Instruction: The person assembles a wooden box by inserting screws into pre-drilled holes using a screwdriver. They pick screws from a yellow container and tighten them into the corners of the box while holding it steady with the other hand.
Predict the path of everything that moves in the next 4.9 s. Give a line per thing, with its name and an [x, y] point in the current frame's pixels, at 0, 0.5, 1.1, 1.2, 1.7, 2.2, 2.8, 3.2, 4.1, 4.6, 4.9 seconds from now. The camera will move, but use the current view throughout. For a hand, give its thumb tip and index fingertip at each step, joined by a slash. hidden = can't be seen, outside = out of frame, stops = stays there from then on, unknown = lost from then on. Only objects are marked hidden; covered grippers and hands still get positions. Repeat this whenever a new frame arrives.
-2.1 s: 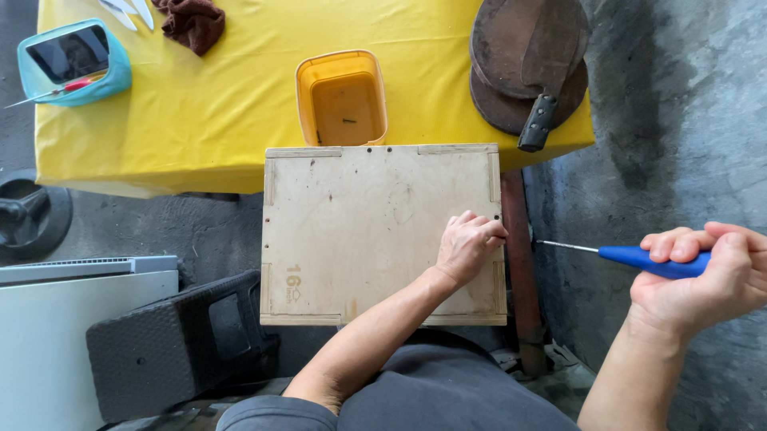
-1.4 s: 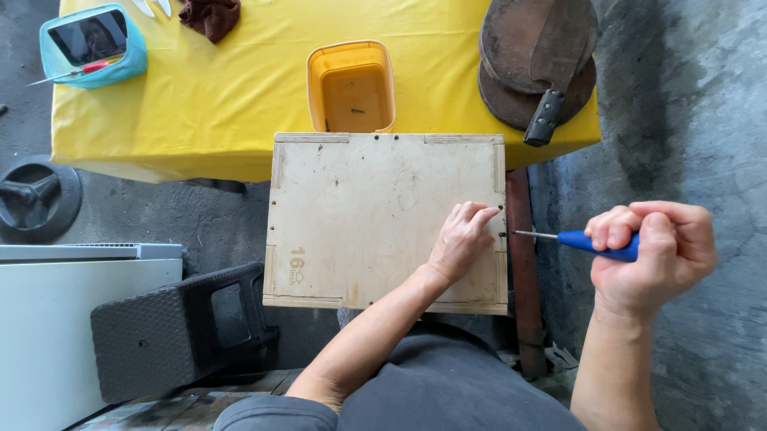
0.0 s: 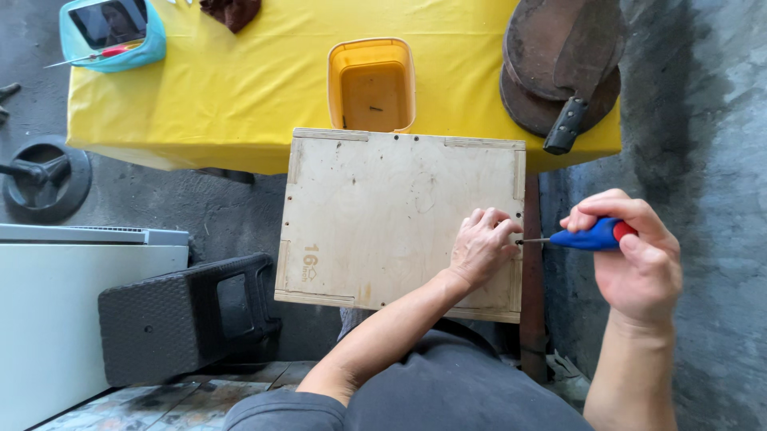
blue screwdriver with red cap: [581, 239] [578, 217] [575, 194] [570, 198] [574, 207] [560, 206] [573, 192] [560, 185] [568, 188] [560, 182] [572, 184]
small dark screw: [519, 242] [507, 229] [502, 217] [501, 217] [504, 219] [500, 222] [505, 217] stops
left hand: [515, 249]/[518, 230] [461, 197]/[456, 185] [450, 190]/[449, 180] [450, 190]/[449, 180] [449, 189]/[449, 180] [449, 188]/[448, 179] [447, 185]/[446, 176] [446, 186]/[445, 177] [449, 183]/[446, 179] stops
right hand: [621, 235]/[599, 215] [579, 187]/[613, 194] [623, 186]/[611, 157] [604, 192]/[596, 164] [575, 178]/[613, 180] [593, 216]/[578, 185] [570, 166]/[583, 171] [587, 164]/[576, 149] [612, 159]/[586, 150] [575, 180]/[543, 168] [614, 134]/[592, 152]

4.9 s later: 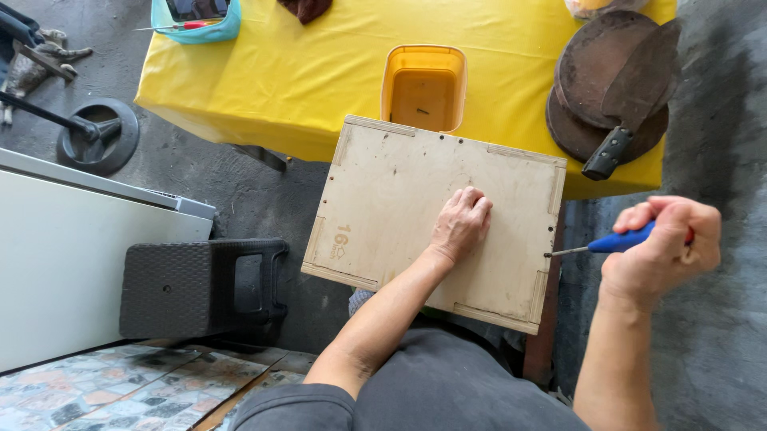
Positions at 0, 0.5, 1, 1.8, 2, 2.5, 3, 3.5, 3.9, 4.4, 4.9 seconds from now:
blue screwdriver with red cap: [621, 242] [614, 246] [612, 242] [613, 250] [613, 250] [599, 244] [614, 252] [595, 242] [606, 240] [604, 247] [609, 251]
right hand: [675, 203]/[647, 215] [628, 255]/[598, 220] [662, 200]/[646, 206] [649, 209]/[649, 201] [657, 217]/[649, 208] [632, 224]/[619, 214] [655, 218]/[643, 220] [614, 211]/[612, 215] [632, 211]/[625, 207] [631, 221]/[630, 221] [649, 241]/[624, 222]

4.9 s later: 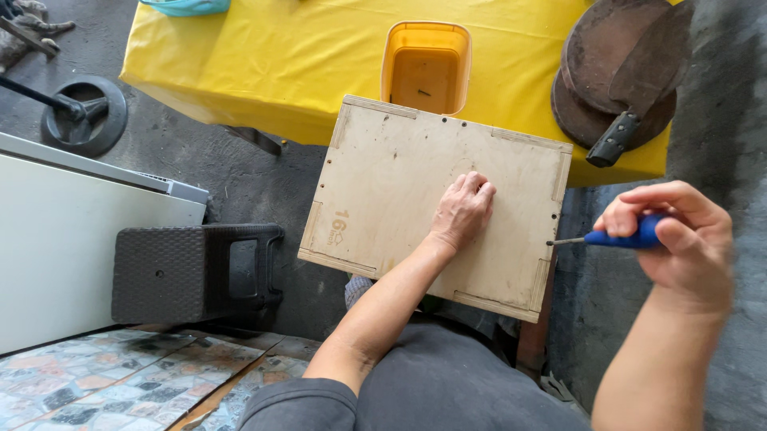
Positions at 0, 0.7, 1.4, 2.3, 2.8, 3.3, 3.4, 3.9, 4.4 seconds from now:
blue screwdriver with red cap: [620, 236] [610, 229] [616, 227] [621, 232] [619, 234] [602, 234] [612, 231] [619, 233] [599, 236]
right hand: [663, 225]/[636, 206] [687, 184]/[654, 192] [634, 238]/[617, 214] [633, 237]/[610, 215] [673, 195]/[677, 187] [634, 228]/[629, 217] [642, 210]/[643, 203] [659, 197]/[653, 196] [648, 209]/[624, 206]

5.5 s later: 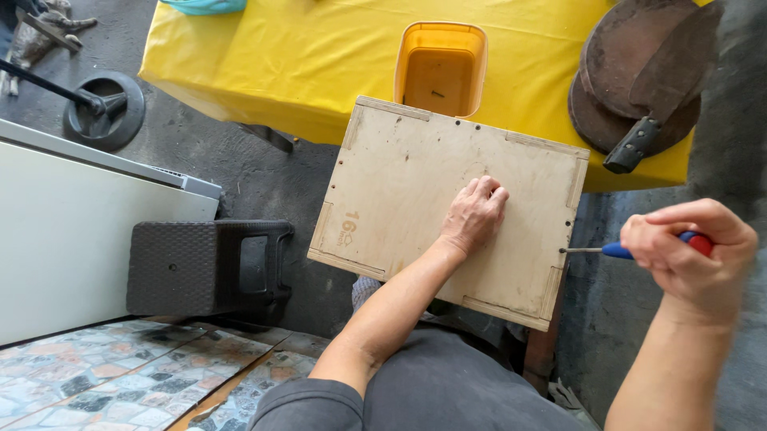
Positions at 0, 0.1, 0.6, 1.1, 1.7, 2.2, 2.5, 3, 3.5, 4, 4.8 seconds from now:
blue screwdriver with red cap: [621, 249] [617, 246] [634, 255] [618, 248] [636, 253] [633, 253] [621, 250] [624, 242] [632, 245] [647, 231] [627, 240]
right hand: [654, 231]/[654, 225] [651, 206]/[648, 213] [675, 244]/[658, 226] [651, 208]/[643, 207] [647, 265]/[617, 228] [679, 219]/[668, 224] [635, 213]/[633, 210] [656, 211]/[653, 216] [669, 210]/[660, 211] [640, 235]/[626, 217] [658, 230]/[643, 201]

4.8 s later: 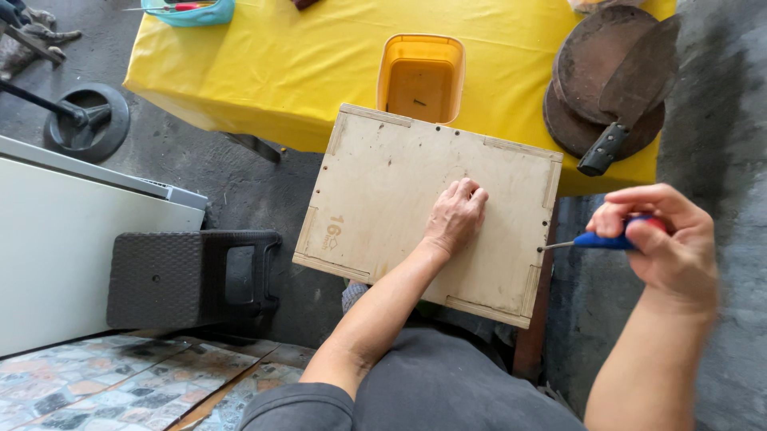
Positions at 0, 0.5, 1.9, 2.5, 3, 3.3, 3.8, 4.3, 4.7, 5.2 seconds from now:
blue screwdriver with red cap: [603, 238] [589, 236] [594, 241] [617, 254] [625, 246] [620, 259] [599, 252] [613, 261] [598, 255] [607, 250]
small dark screw: [539, 249] [537, 245] [541, 247] [540, 255] [540, 256] [543, 252] [543, 253] [534, 257] [537, 259] [523, 281]
right hand: [630, 228]/[616, 202] [604, 225]/[596, 220] [637, 202]/[624, 206] [650, 254]/[610, 226] [684, 208]/[679, 221] [633, 270]/[612, 255] [635, 216]/[631, 218] [630, 270]/[614, 251] [636, 220]/[630, 227] [652, 217]/[635, 229]

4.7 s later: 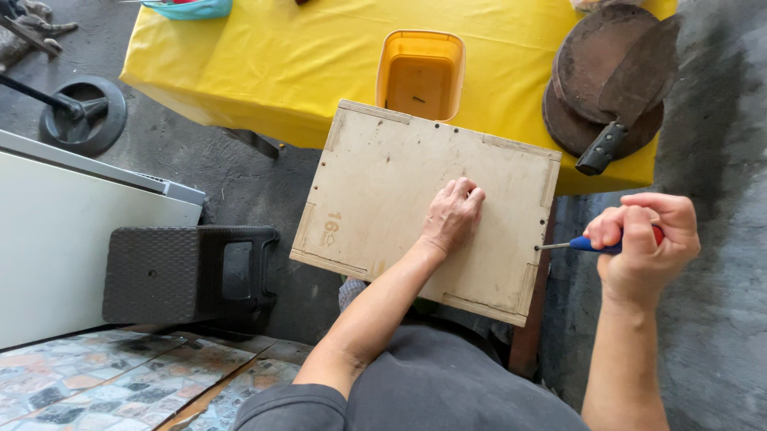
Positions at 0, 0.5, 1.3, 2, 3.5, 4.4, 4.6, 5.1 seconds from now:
blue screwdriver with red cap: [597, 244] [606, 237] [527, 252] [528, 268] [531, 372] [499, 368] [498, 364] [499, 361]
small dark screw: [537, 248] [525, 272] stops
small dark screw: [418, 99] [418, 99] [418, 99] hidden hidden [433, 314] stops
left hand: [477, 203]/[478, 199] [480, 201]/[482, 197] [437, 125]/[444, 124] [458, 159]/[459, 155] [459, 323]/[463, 318] [452, 314]/[467, 290] stops
right hand: [633, 208]/[627, 215] [649, 204]/[633, 216] [565, 238]/[554, 237] [582, 261]/[561, 263] [593, 383]/[575, 381] [548, 375]/[530, 374] [548, 369]/[531, 368] [553, 367]/[535, 366]

